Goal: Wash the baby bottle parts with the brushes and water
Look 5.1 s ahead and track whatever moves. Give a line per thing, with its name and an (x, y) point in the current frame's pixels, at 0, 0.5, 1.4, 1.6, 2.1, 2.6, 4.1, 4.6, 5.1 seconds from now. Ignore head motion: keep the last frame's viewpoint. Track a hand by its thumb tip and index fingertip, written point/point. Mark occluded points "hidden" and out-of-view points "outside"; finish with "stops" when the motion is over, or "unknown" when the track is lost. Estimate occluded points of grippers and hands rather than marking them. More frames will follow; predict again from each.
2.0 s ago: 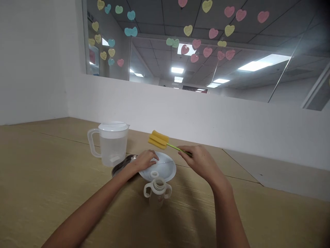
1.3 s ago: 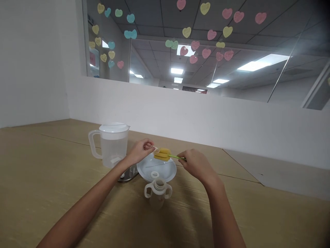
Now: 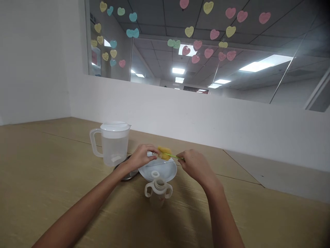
yellow sponge brush with green handle: (173, 156) (169, 157) (169, 159) (169, 156) (155, 160) (166, 154) hidden hidden (170, 150)
small clear bottle cap: (157, 154) (155, 152) (156, 154) (156, 152) (151, 151) (125, 161) hidden (134, 164) (134, 164)
white screw collar ring: (155, 174) (155, 174) (155, 174) (155, 174) (155, 174) (155, 174) (160, 167) (153, 139) (151, 140)
left hand: (158, 157)/(160, 155) (159, 149)/(153, 153) (158, 155)/(160, 153) (159, 154)/(159, 152) (155, 144)/(147, 153) (123, 162)/(127, 160) (159, 171)/(161, 167) (152, 147)/(156, 138) (153, 138)/(157, 135)
right hand: (183, 159)/(183, 166) (177, 161)/(178, 168) (178, 161)/(178, 167) (180, 161)/(176, 164) (169, 162)/(166, 166) (176, 157)/(174, 164) unknown

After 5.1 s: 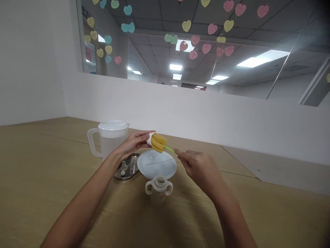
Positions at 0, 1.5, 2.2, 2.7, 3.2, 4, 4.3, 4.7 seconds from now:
yellow sponge brush with green handle: (170, 149) (165, 151) (173, 150) (172, 153) (172, 154) (172, 155) (172, 155) (176, 153)
white screw collar ring: (151, 139) (147, 142) (132, 154) (131, 157) (130, 161) (127, 167) stops
left hand: (153, 137)/(157, 134) (153, 153)/(153, 129) (128, 157)/(133, 151) (128, 159)/(132, 155) (126, 168)/(132, 161) (125, 170)/(133, 162) (125, 171)/(132, 163) (139, 160)/(141, 147)
right hand: (183, 157)/(175, 155) (174, 157)/(171, 160) (180, 155)/(179, 161) (181, 158)/(180, 164) (181, 159)/(181, 167) (180, 159)/(181, 167) (181, 159)/(181, 167) (184, 157)/(181, 161)

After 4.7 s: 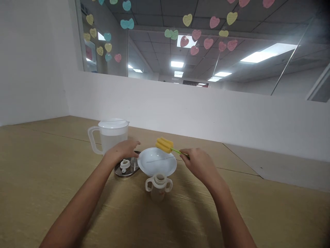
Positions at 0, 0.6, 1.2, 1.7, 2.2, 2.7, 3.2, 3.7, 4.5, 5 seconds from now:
yellow sponge brush with green handle: (175, 150) (180, 149) (182, 138) (170, 149) (165, 148) (159, 145) (159, 145) (159, 143) (160, 144) (174, 145)
clear baby bottle with two handles: (159, 187) (160, 187) (153, 138) (150, 138) (156, 140) (149, 136) (149, 137) stops
left hand: (138, 157)/(141, 145) (158, 195)/(168, 179) (158, 146)/(158, 132) (152, 142)/(158, 132) (158, 148)/(167, 140) (150, 142)/(157, 131) (152, 144)/(158, 133) stops
right hand: (184, 155)/(180, 158) (188, 153)/(184, 155) (190, 147)/(184, 143) (180, 156)/(179, 163) (174, 154)/(173, 159) (168, 149)/(175, 166) (169, 149)/(165, 143) (171, 150)/(167, 149) (171, 151)/(168, 153) (191, 148)/(187, 150)

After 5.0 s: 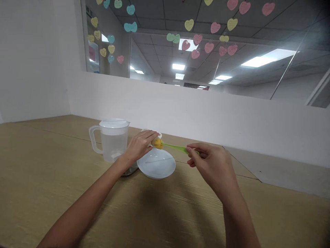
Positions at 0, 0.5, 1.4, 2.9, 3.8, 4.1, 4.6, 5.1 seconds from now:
yellow sponge brush with green handle: (173, 146) (210, 142) (209, 145) (194, 153) (177, 168) (176, 170) stops
clear baby bottle with two handles: (150, 138) (149, 144) (163, 163) (161, 191) stops
left hand: (150, 144)/(159, 136) (156, 150)/(161, 149) (165, 166)/(170, 141) (160, 199)/(173, 173) (138, 145)/(139, 136) (136, 147)/(137, 139) (132, 156)/(133, 155) (134, 161)/(135, 159)
right hand: (189, 149)/(185, 151) (236, 146)/(235, 147) (229, 147)/(226, 148) (205, 149)/(202, 152) (182, 185)/(184, 187) (181, 185)/(184, 187) (174, 158)/(171, 154) (175, 161)/(173, 161)

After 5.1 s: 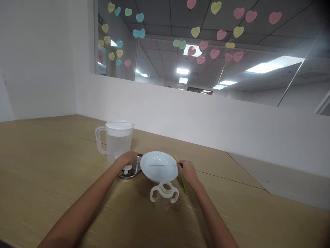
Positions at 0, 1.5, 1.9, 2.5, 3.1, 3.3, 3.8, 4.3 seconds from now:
thin wire straw brush: (164, 165) (175, 158) (188, 142) (187, 146) (195, 149) (197, 149) (183, 149) (182, 149)
clear nipple with weighted straw: (126, 172) (135, 154) (146, 138) (155, 141) (165, 146) (172, 152) (171, 151) (173, 151)
left hand: (137, 163)/(138, 161) (137, 149)/(136, 148) (147, 137)/(146, 134) (152, 142)/(154, 138) (160, 148)/(165, 138) (168, 153)/(172, 141) (170, 151)/(173, 140) (173, 153)/(174, 141)
right hand: (179, 165)/(177, 165) (189, 154)/(185, 154) (205, 143)/(202, 139) (203, 144)/(200, 139) (203, 144)/(200, 139) (202, 142)/(198, 137) (187, 146)/(185, 141) (182, 146)/(184, 136)

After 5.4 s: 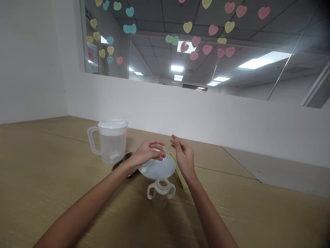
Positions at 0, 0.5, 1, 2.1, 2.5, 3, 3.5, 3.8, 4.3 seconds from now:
thin wire straw brush: (168, 149) (171, 149) (175, 150) (186, 144) (189, 143) (192, 144) (190, 144) (178, 145) (168, 149)
right hand: (174, 141)/(171, 136) (167, 146)/(165, 142) (187, 140)/(186, 136) (215, 134)/(213, 131) (220, 135)/(218, 131) (215, 139)/(210, 132) (210, 141)/(205, 133) (192, 144)/(186, 135) (178, 144)/(174, 138)

